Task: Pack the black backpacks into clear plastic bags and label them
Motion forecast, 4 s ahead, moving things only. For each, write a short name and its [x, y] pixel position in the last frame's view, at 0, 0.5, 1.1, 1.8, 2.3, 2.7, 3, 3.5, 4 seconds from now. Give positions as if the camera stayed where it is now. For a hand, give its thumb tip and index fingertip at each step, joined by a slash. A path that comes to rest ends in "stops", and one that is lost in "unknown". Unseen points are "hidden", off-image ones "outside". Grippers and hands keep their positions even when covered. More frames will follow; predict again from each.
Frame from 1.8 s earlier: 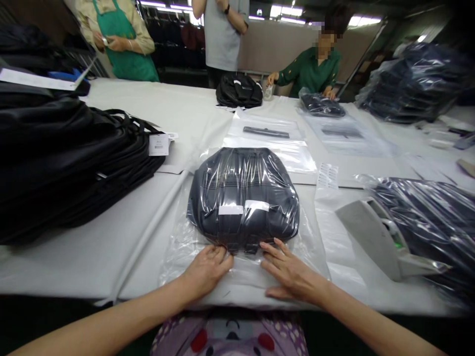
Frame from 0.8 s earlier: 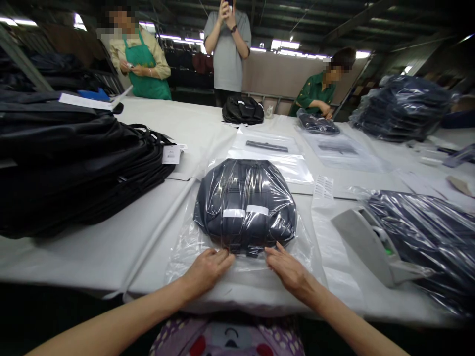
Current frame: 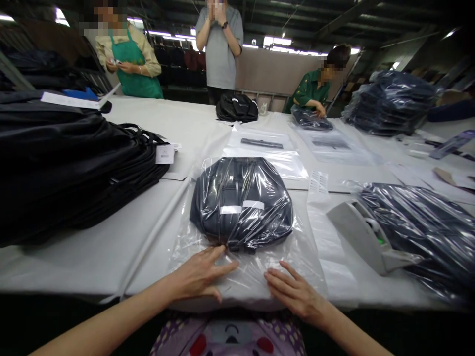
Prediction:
left hand: [224, 301]/[234, 264] [224, 298]/[235, 264] [229, 310]/[241, 268] [232, 257]/[247, 240] [228, 267]/[244, 243] [237, 270]/[250, 249] [232, 260]/[246, 254] [239, 264]/[242, 263] [239, 270]/[243, 268]
right hand: [279, 295]/[268, 290] [322, 251]/[327, 247] [323, 268]/[318, 257] [260, 296]/[248, 288] [242, 317]/[234, 305] [259, 255]/[256, 254] [261, 257]/[257, 256] [262, 256]/[259, 256] [283, 304]/[271, 277]

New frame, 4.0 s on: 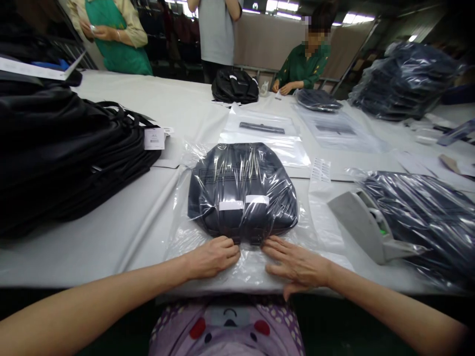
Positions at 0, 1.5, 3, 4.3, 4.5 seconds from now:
left hand: [236, 262]/[240, 260] [237, 229]/[234, 246] [241, 218]/[235, 240] [203, 244]/[207, 219] [170, 292]/[172, 239]
right hand: [281, 295]/[270, 268] [276, 222]/[271, 230] [305, 214]/[303, 201] [241, 222]/[244, 227] [242, 221]/[245, 227]

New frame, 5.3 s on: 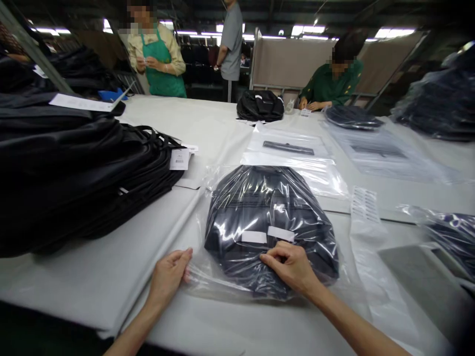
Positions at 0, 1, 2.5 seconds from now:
left hand: [190, 250]/[188, 261] [287, 272]/[281, 256] [288, 254]/[282, 257]
right hand: [263, 255]/[268, 265] [278, 226]/[277, 240] [382, 247]/[384, 253]

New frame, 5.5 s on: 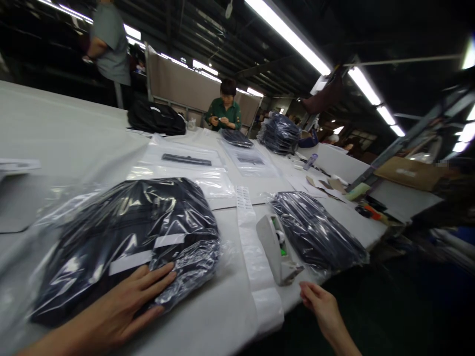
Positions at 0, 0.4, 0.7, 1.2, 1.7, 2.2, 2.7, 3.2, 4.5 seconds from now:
black backpack in a clear plastic bag: [134, 247] [144, 252] [142, 250] [142, 251] [141, 249] [145, 248] [147, 252] [150, 250] [151, 248]
left hand: [162, 308]/[183, 279] [161, 316]/[180, 280] [160, 316]/[178, 280] [159, 315]/[178, 278] [157, 305]/[176, 277] [138, 232]/[152, 247] [124, 335]/[126, 293] [75, 350]/[86, 323] [164, 289]/[159, 259]
right hand: [304, 290]/[304, 293] [260, 284]/[262, 290] [187, 269]/[188, 277] [178, 263]/[182, 257] [173, 256]/[173, 256] [132, 301]/[134, 302] [141, 285]/[134, 285] [125, 303]/[131, 305] [180, 245]/[172, 240]

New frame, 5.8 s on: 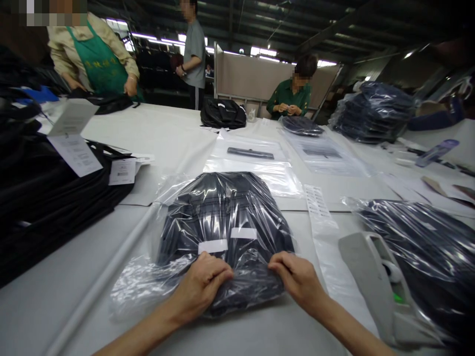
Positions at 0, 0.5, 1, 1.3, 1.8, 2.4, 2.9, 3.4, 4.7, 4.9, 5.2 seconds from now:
black backpack in a clear plastic bag: [226, 240] [227, 237] [225, 239] [225, 240] [225, 238] [221, 239] [217, 238] [214, 236] [220, 238] stops
left hand: [230, 271]/[229, 284] [231, 255]/[222, 269] [235, 262]/[223, 277] [234, 264]/[223, 278] [243, 301]/[245, 286] [236, 304]/[255, 286] [224, 296]/[250, 281] [223, 294]/[250, 281] [241, 306]/[252, 288] stops
right hand: [273, 264]/[272, 271] [265, 252]/[269, 259] [280, 262]/[283, 268] [299, 265]/[290, 254] [258, 295]/[245, 280] [292, 294]/[284, 266] [471, 322]/[444, 320] outside/[461, 337] [248, 270]/[247, 261] [246, 263]/[249, 248] [243, 257]/[240, 252]

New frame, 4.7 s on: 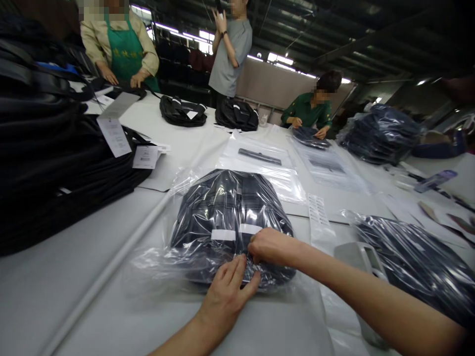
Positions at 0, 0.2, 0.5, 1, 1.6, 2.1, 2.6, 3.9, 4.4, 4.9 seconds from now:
left hand: [246, 288]/[258, 274] [247, 288]/[258, 274] [246, 290]/[259, 273] [223, 273]/[235, 266] [162, 280]/[156, 272] [166, 251]/[158, 256] [166, 292]/[177, 273] unknown
right hand: [254, 259]/[254, 252] [254, 252]/[258, 240] [255, 245]/[250, 242] [240, 254]/[235, 245] [222, 262]/[220, 257] [225, 257]/[222, 258] [217, 269]/[209, 259] [414, 317]/[402, 321] outside [330, 311]/[324, 305]

